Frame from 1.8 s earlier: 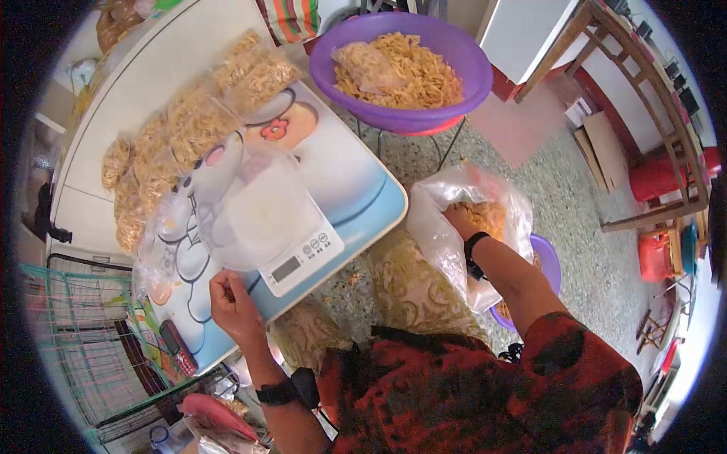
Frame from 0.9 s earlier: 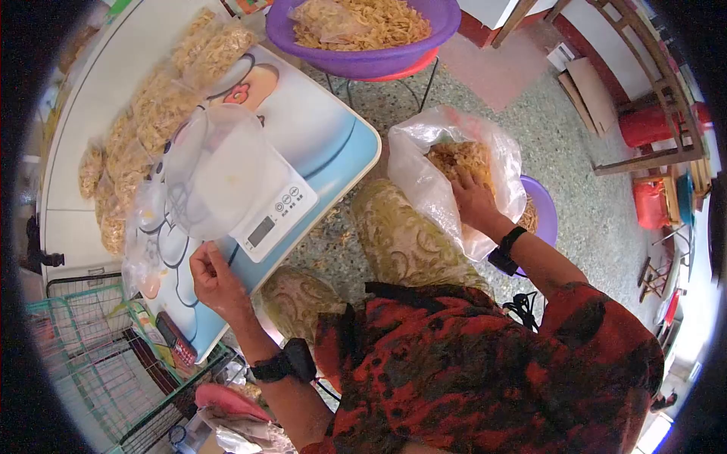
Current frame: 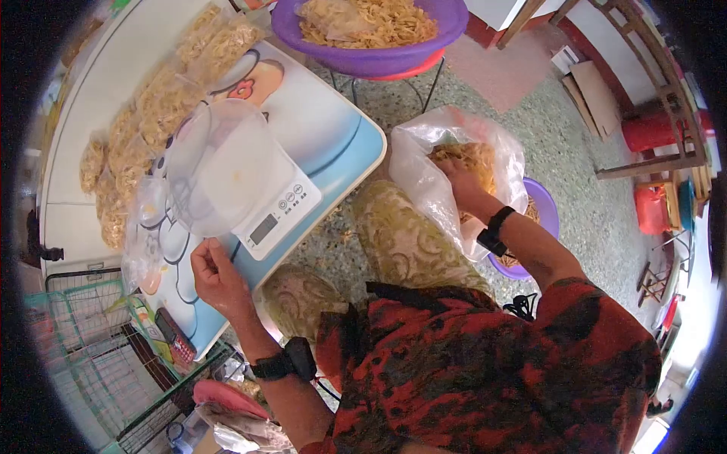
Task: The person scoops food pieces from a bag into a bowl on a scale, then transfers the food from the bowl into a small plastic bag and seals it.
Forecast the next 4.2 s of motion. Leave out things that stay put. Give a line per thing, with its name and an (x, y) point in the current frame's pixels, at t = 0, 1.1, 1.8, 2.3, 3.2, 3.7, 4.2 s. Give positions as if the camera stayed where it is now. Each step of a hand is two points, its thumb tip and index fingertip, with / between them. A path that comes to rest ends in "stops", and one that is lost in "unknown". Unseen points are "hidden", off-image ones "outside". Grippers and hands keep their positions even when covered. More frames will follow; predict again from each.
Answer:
large handful of dried yellow food strips: hidden (482, 163) (478, 163) (476, 167) (463, 169) (468, 177) (466, 180)
right hand: (438, 193)/(436, 171) (478, 169)/(477, 156) (480, 162)/(474, 148) (474, 173)/(473, 160) (448, 205)/(437, 190) (477, 194)/(477, 177) (474, 197)/(471, 180)

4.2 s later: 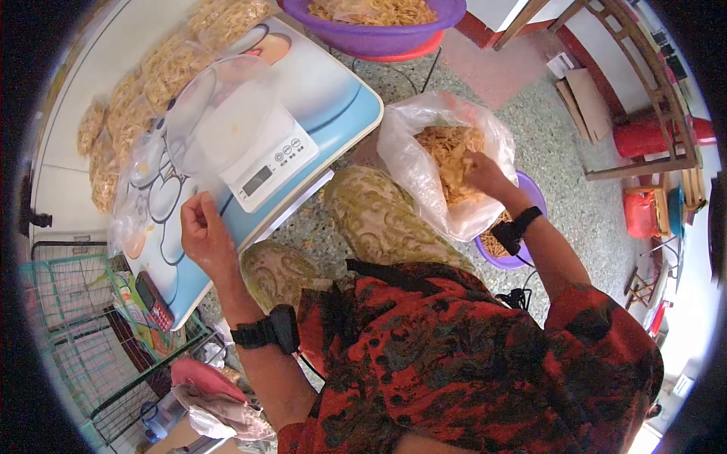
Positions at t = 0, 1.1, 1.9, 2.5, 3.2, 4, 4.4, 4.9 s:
large handful of dried yellow food strips: (457, 159) (452, 154) (460, 153) (461, 156) (516, 128) (222, 59) (206, 108) (203, 129)
right hand: (465, 175)/(462, 159) (454, 164)/(455, 143) (468, 164)/(467, 151) (471, 165)/(466, 158) (537, 116)/(507, 108) (195, 40)/(199, 48) (199, 116)/(196, 82) (202, 142)/(179, 106)

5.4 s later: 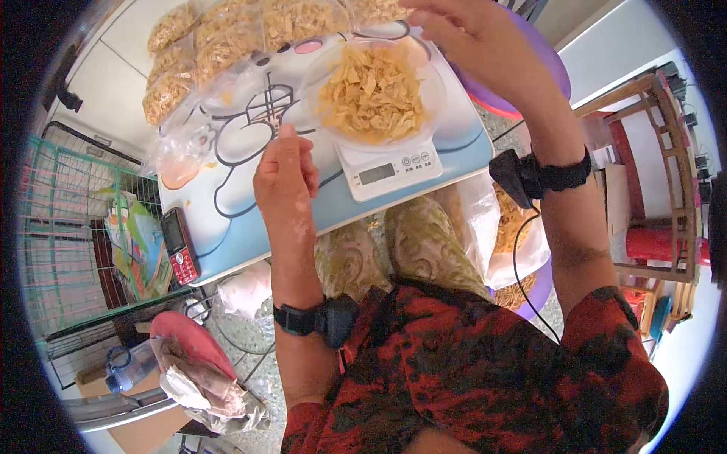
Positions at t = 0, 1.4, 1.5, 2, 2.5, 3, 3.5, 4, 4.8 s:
left hand: (285, 127)/(308, 148) (293, 149)/(307, 161) stops
right hand: (424, 16)/(414, 8) (459, 104)/(452, 96) (460, 103)/(452, 95) (457, 103)/(451, 95) (421, 52)/(420, 32) (377, 87)/(367, 63) (378, 98)/(372, 75) (384, 80)/(382, 69) (463, 108)/(458, 103)

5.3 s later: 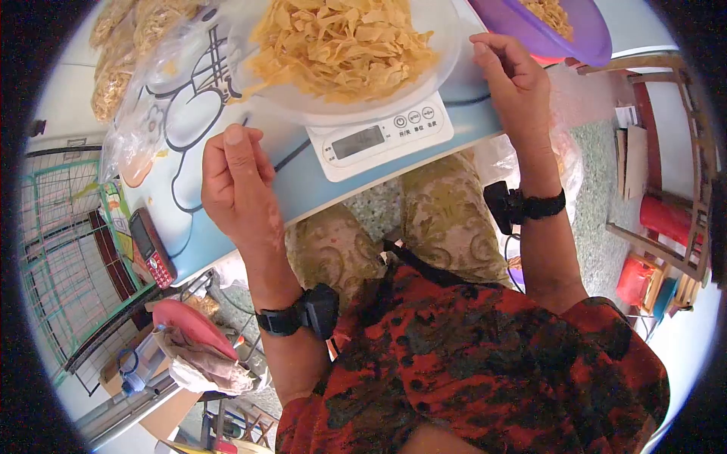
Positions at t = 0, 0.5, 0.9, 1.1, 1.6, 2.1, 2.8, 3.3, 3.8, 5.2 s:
small pinch of dried yellow food strips: hidden hidden hidden hidden hidden hidden (536, 11) outside outside hidden
right hand: (482, 49)/(477, 42) (480, 51)/(476, 44) (480, 52)/(477, 44) (480, 52)/(477, 43) (496, 31)/(491, 11) (570, 3)/outside (544, 20)/(547, 17) (574, 1)/outside unknown

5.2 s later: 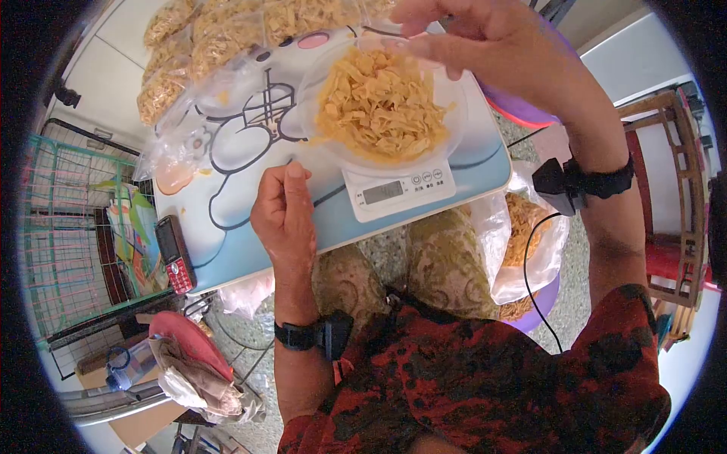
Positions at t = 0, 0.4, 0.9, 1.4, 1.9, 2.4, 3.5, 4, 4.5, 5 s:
small pinch of dried yellow food strips: hidden hidden hidden hidden hidden hidden (519, 239) (553, 229) (573, 159) (414, 35)
right hand: (419, 49)/(413, 28) (499, 41)/(485, 39) (532, 219)/(533, 226) (497, 244)/(500, 223) (505, 243)/(513, 223) (510, 237)/(512, 232) (517, 239)/(520, 243) (555, 232)/(554, 232) (585, 154)/(578, 149) (414, 50)/(413, 31)

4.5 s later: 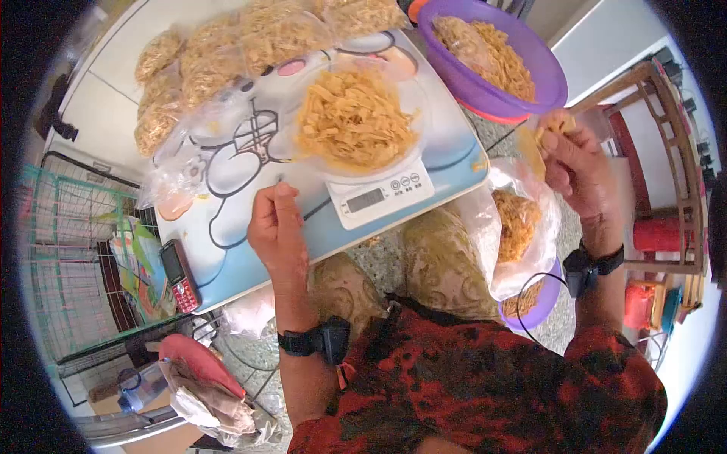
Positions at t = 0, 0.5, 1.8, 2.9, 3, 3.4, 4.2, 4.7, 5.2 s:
small pinch of dried yellow food strips: (536, 141) (369, 54) hidden hidden hidden hidden hidden hidden hidden
right hand: (546, 134)/(540, 131) (369, 67)/(367, 51) (424, 258)/(423, 257) (426, 245)/(424, 248) (426, 245)/(424, 247) (425, 245)/(423, 246) (427, 245)/(426, 249) (479, 177)/(480, 158) (480, 161)/(482, 155)

